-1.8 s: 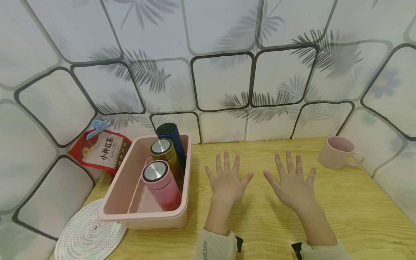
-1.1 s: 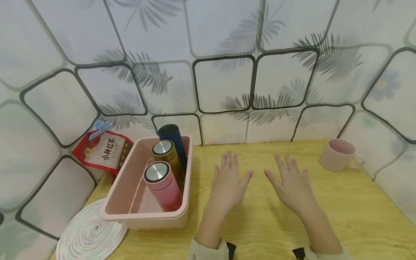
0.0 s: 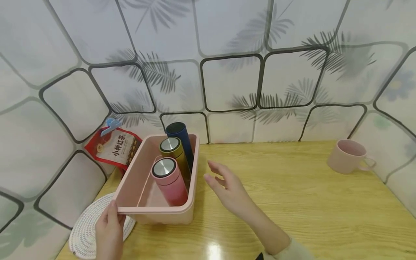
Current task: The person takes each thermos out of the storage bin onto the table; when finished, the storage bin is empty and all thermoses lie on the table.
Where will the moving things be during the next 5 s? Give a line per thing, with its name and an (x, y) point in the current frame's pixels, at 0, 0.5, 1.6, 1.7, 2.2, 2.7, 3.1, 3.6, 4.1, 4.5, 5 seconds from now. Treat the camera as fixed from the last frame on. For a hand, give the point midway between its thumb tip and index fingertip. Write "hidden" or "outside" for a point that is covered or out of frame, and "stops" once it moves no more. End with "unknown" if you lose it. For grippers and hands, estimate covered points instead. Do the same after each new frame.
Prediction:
pink thermos: (170, 183) (170, 183) (170, 182) (169, 182) (169, 180) (178, 158) (214, 134) (232, 153) (233, 157) (233, 157) (230, 152)
right hand: (206, 169) (190, 171) (167, 172) (166, 172) (165, 172) (180, 147) (221, 120) (233, 138) (235, 144) (235, 144) (239, 133)

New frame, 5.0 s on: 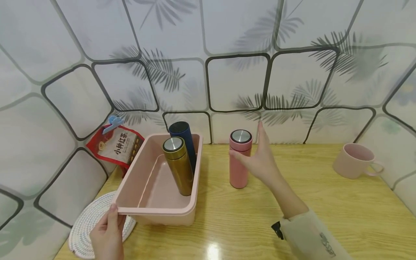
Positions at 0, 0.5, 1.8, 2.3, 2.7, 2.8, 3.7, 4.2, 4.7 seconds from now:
gold thermos: (179, 167) (179, 167) (179, 167) (179, 165) (179, 166) (179, 166) (183, 145) (232, 142) (273, 162)
right hand: (245, 134) (227, 126) (178, 151) (174, 151) (175, 154) (175, 154) (186, 133) (243, 131) (281, 147)

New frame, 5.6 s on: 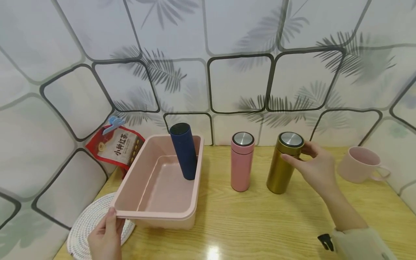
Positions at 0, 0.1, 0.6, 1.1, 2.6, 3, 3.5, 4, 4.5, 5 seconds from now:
dark blue thermos: (185, 152) (185, 152) (185, 152) (185, 152) (185, 152) (185, 152) (185, 152) (185, 152) (185, 151) (183, 136)
right hand: (289, 148) (290, 147) (291, 147) (296, 145) (194, 140) (191, 136) (187, 131) (182, 133) (180, 137) (184, 122)

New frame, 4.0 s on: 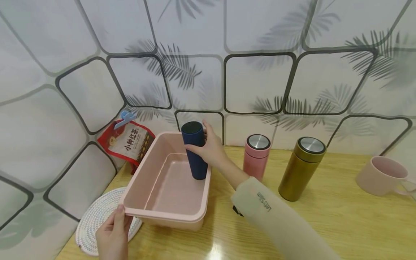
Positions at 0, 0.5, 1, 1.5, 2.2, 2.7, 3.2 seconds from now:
dark blue thermos: (196, 151) (196, 151) (197, 136) (232, 158) (314, 200) (356, 185) (358, 181)
right hand: (194, 132) (192, 136) (198, 121) (243, 138) (328, 186) (366, 169) (372, 162)

